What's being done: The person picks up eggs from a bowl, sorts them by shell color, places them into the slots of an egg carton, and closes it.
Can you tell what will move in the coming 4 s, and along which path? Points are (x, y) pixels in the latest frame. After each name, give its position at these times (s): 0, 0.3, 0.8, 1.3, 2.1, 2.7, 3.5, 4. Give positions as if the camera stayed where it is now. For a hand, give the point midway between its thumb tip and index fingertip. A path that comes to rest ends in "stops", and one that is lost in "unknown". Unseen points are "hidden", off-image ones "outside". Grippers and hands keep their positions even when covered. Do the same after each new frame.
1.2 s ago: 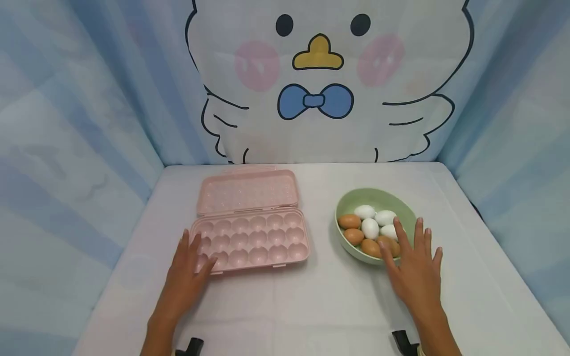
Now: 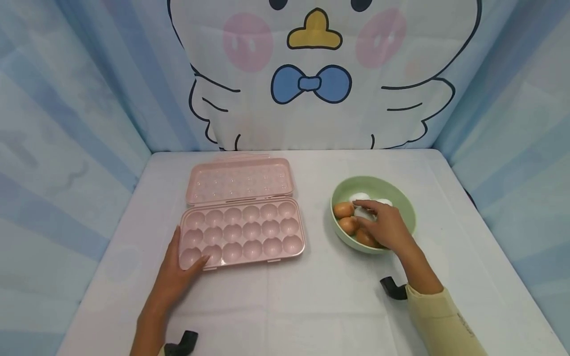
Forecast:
brown egg: (344, 210) (343, 208) (341, 211) (342, 211) (338, 189) (291, 197) (289, 207) (288, 207)
right hand: (355, 211) (349, 208) (345, 209) (340, 211) (336, 188) (292, 196) (288, 206) (289, 206)

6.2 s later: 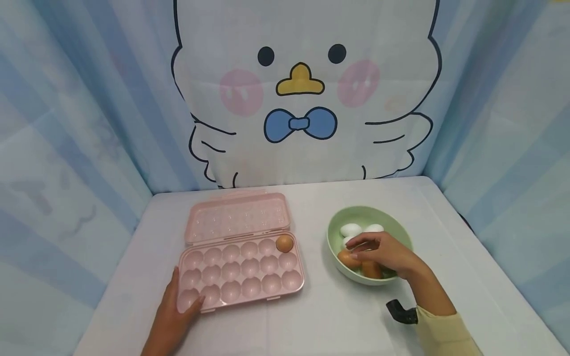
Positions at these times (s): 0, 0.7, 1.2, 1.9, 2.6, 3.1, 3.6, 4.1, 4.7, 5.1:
brown egg: (349, 258) (347, 259) (345, 258) (344, 246) (339, 231) (308, 229) (276, 235) (270, 240) (266, 245) (266, 246)
right hand: (351, 250) (350, 251) (347, 252) (345, 244) (335, 228) (304, 226) (274, 234) (268, 241) stops

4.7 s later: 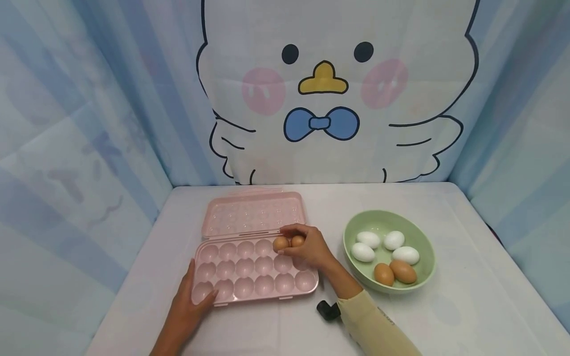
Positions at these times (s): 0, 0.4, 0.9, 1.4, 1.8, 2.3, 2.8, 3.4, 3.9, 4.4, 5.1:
brown egg: (403, 271) (403, 271) (403, 271) (403, 271) (403, 271) (403, 271) (403, 271) (384, 277) (384, 257) (370, 226) (297, 228)
right hand: (282, 240) (283, 238) (285, 238) (303, 234) (370, 236) (402, 247) (390, 261) (387, 276) (384, 256) (367, 225) (296, 227)

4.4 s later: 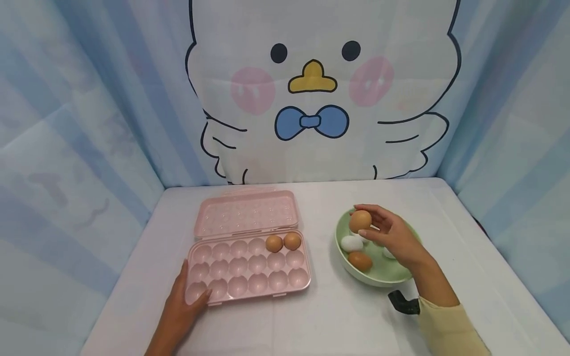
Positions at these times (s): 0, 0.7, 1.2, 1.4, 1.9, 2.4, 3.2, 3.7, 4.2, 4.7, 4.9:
brown egg: (361, 222) (289, 224) (258, 237) (256, 240) (255, 239) (255, 241) (257, 245) stops
right hand: (358, 220) (288, 224) (256, 237) (256, 240) (252, 240) (252, 239) (261, 230) (288, 234) (370, 251) (374, 251) (366, 252)

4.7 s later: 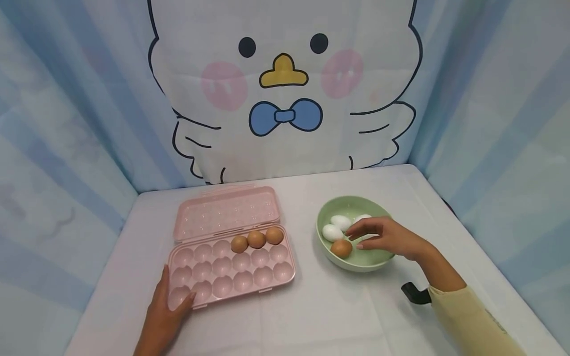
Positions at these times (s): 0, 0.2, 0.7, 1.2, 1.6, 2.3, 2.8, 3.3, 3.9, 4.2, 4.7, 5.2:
brown egg: (341, 248) (341, 248) (335, 245) (333, 242) (329, 232) (280, 219) (240, 225) (221, 230) (219, 238) (218, 246) stops
right hand: (353, 240) (346, 240) (335, 246) (332, 242) (328, 231) (279, 218) (239, 224) (219, 230) (218, 236) (218, 236) (222, 231) (284, 221)

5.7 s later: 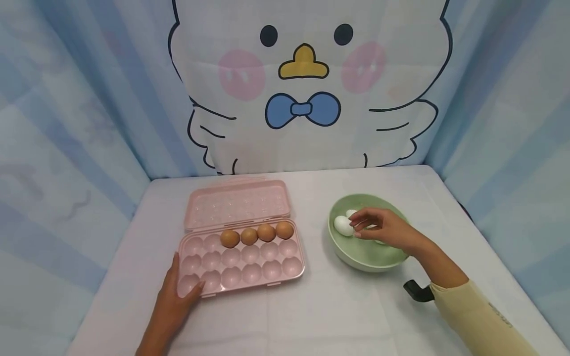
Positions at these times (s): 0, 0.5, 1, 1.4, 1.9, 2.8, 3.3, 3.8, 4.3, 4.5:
white egg: (344, 225) (343, 226) (340, 231) (340, 234) (338, 225) (289, 241) (289, 244) stops
right hand: (353, 226) (351, 222) (346, 226) (338, 234) (338, 225) (289, 240) (289, 242) (289, 245) (289, 238) (304, 221)

